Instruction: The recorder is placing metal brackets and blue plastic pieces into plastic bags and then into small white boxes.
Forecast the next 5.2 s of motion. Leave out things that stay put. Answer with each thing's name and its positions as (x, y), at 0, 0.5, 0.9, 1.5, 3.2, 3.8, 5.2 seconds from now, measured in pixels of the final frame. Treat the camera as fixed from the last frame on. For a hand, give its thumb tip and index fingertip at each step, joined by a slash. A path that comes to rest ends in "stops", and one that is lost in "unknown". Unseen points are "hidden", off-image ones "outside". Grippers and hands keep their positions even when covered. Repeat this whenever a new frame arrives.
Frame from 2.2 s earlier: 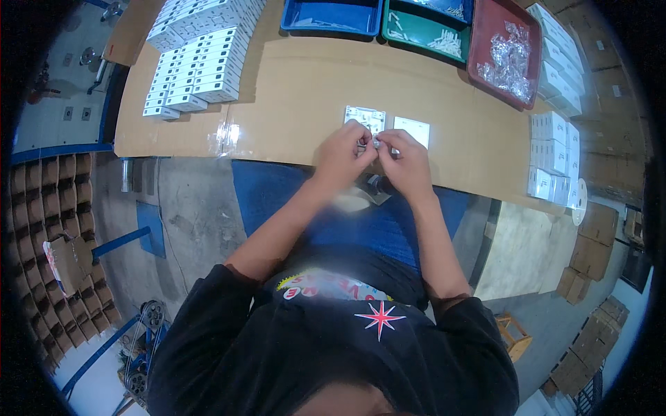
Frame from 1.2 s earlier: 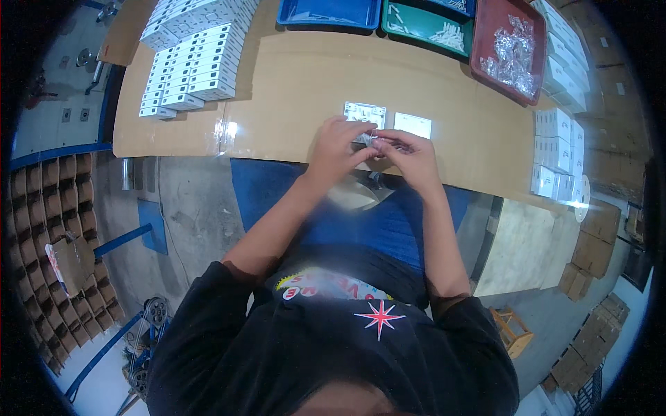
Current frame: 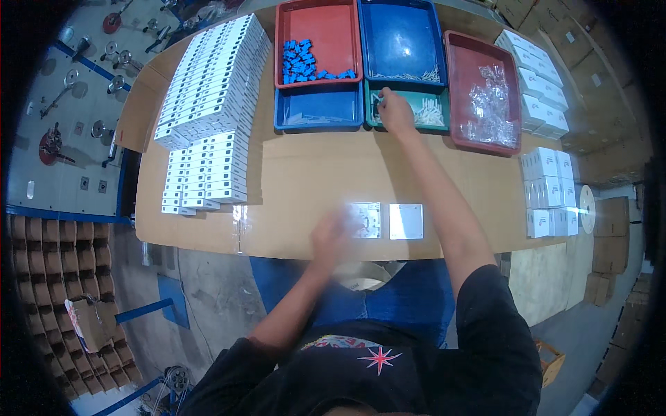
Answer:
white plastic wall plug: hidden (380, 192) (368, 216) hidden hidden hidden hidden
right hand: (380, 106)/(379, 97) (387, 189)/(389, 186) (369, 218)/(373, 215) (368, 219)/(369, 216) (376, 214)/(375, 208) (365, 222)/(366, 219) (380, 76)/(379, 71)

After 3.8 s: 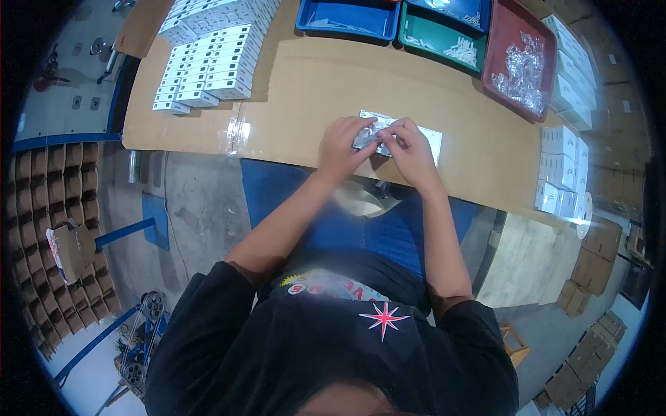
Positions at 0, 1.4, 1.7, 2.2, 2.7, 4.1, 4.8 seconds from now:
right hand: (381, 136)/(381, 134) (420, 8)/(419, 3) (422, 9)/(422, 5) (425, 6)/(426, 3) (423, 69)/(422, 65) (379, 126)/(378, 134) (379, 129)/(379, 131)

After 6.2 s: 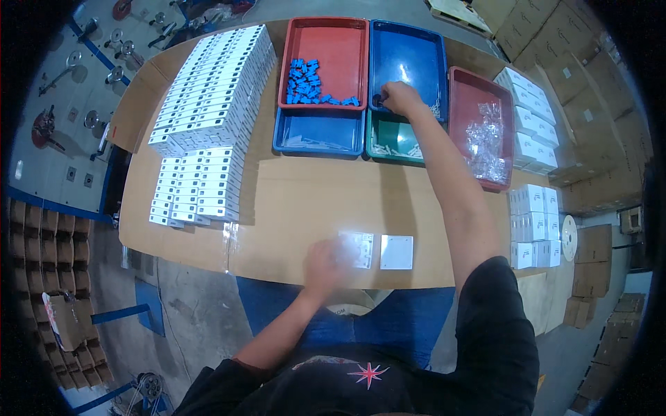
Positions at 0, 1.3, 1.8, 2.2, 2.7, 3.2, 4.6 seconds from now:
small clear plastic piece: hidden hidden hidden hidden (335, 134) (358, 155) hidden
right hand: (387, 101)/(385, 98) (358, 244)/(360, 241) (369, 189)/(369, 186) (342, 133)/(341, 130) (341, 135)/(341, 136) (344, 158)/(347, 153) (360, 244)/(361, 240)

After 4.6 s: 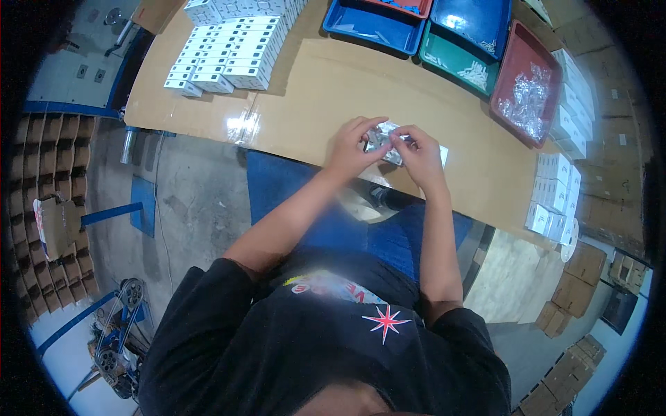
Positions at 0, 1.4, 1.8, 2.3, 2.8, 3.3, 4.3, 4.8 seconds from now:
small clear plastic bag of metal brackets: (377, 138) (386, 140) stops
left hand: (384, 143)/(387, 119) (370, 123)/(376, 123) (383, 144)/(383, 135) (382, 142)/(379, 136) (381, 141)/(379, 137) (379, 139)/(379, 134) (378, 143)/(377, 137) (380, 150)/(376, 131)
right hand: (392, 139)/(394, 136) (404, 137)/(400, 134) (400, 148)/(397, 142) (395, 146)/(398, 142) (396, 143)/(399, 139) (397, 138)/(399, 136) (399, 157)/(398, 146) (401, 149)/(400, 141)

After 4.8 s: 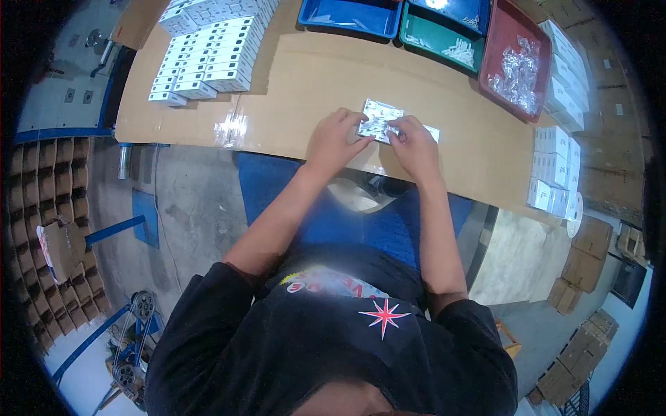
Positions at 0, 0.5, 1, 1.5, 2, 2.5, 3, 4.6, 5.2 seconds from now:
blue plastic piece: hidden hidden hidden hidden outside (392, 100) (381, 110) (374, 104) (373, 103)
left hand: (370, 138)/(364, 118) (372, 143)/(356, 107) (370, 148)/(359, 112) (373, 145)/(362, 114) (372, 147)/(363, 118) (368, 142)/(361, 117) stops
right hand: (391, 134)/(390, 126) (397, 95)/(397, 89) outside outside outside (396, 106)/(396, 99) (375, 118)/(385, 107) (371, 113)/(376, 101) (373, 112)/(376, 100)

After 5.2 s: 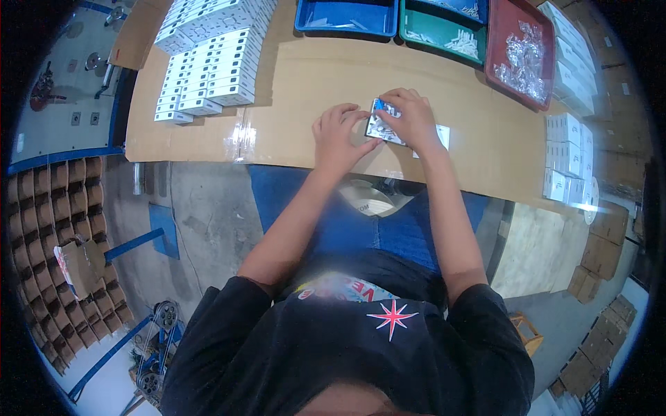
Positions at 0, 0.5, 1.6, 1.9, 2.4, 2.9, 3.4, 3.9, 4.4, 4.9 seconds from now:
small white box base: (385, 123) (385, 123) (385, 123) (385, 123) (385, 123) (387, 123) (384, 124) (376, 140) stops
white box lid with logo: (441, 138) (441, 138) (427, 142) (429, 133) (409, 121) (391, 122) (389, 125) (383, 144) stops
left hand: (377, 142)/(367, 117) (375, 142)/(367, 116) (377, 140)/(366, 117) (377, 140)/(367, 118) (377, 140)/(368, 119) (377, 143)/(368, 120) (381, 148)/(373, 99) (347, 104)/(394, 110) (363, 113)/(398, 122) (363, 112)/(398, 120)
right hand: (381, 113)/(382, 101) (381, 111)/(382, 102) (446, 144)/(450, 146) (448, 133)/(448, 134) (410, 117)/(413, 117) (385, 127)/(408, 106) (398, 145)/(396, 101) (392, 166)/(391, 117) (384, 170)/(389, 121) (383, 170)/(388, 120)

